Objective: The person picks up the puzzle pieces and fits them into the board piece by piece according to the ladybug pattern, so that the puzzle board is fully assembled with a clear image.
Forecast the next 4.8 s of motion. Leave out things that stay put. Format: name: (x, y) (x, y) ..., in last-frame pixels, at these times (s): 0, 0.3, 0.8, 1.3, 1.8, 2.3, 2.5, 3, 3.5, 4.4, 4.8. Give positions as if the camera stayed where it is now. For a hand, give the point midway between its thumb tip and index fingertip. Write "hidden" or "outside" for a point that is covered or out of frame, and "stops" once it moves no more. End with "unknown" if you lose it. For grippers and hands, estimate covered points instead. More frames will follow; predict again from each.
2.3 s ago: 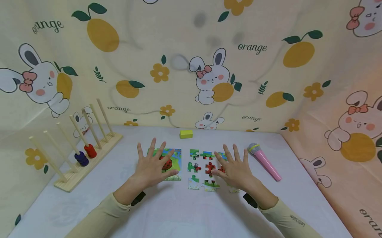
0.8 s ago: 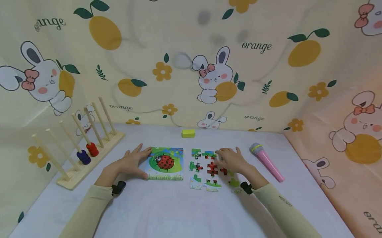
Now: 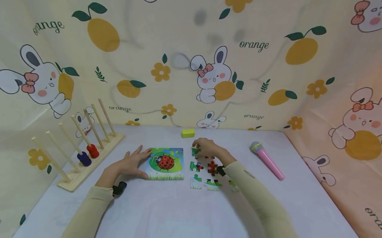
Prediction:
green corner puzzle piece: (196, 152) (196, 151) (196, 151) (196, 151) (195, 151) (177, 148) (165, 151) (156, 152) stops
right hand: (197, 151) (196, 151) (197, 152) (197, 151) (196, 150) (179, 148) (170, 150) (163, 154) (161, 156) (160, 165) unknown

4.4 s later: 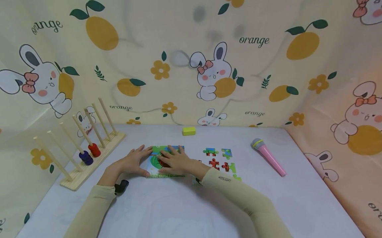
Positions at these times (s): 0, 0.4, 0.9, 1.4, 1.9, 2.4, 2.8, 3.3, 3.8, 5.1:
blue-green edge puzzle piece with red tab: (211, 151) (211, 151) (211, 151) (211, 151) (209, 150) (210, 150) (210, 150) (211, 150) (210, 149) (183, 146)

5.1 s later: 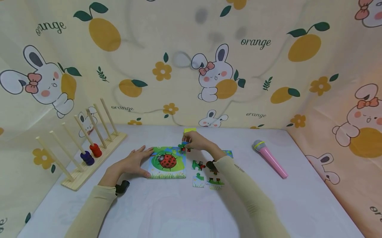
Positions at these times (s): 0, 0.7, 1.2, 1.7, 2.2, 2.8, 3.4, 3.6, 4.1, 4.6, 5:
blue-green edge puzzle piece with red tab: (184, 147) (166, 150) (167, 150) (167, 150) (166, 151) (166, 151) hidden hidden hidden hidden hidden
right hand: (187, 145) (170, 149) (169, 150) (169, 151) (169, 151) (169, 151) (166, 155) (166, 158) unknown

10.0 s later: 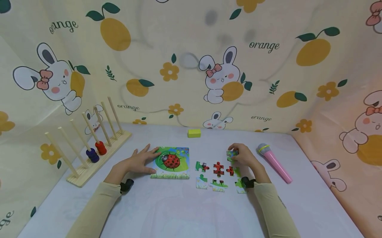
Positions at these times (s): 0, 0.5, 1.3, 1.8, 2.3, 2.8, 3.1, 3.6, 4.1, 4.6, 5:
blue corner puzzle piece: (232, 155) (229, 155) (182, 150) stops
right hand: (233, 154) (230, 152) (186, 148) (183, 152) (183, 152) (183, 154) (183, 154) (183, 155) (181, 155) (180, 167) unknown

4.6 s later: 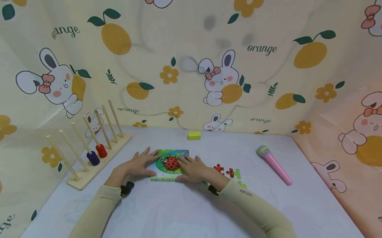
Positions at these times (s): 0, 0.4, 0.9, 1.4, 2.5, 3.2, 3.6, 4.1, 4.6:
green edge puzzle piece with ladybug head: hidden hidden hidden hidden (201, 167) (200, 168) (200, 167) (178, 162) (161, 161)

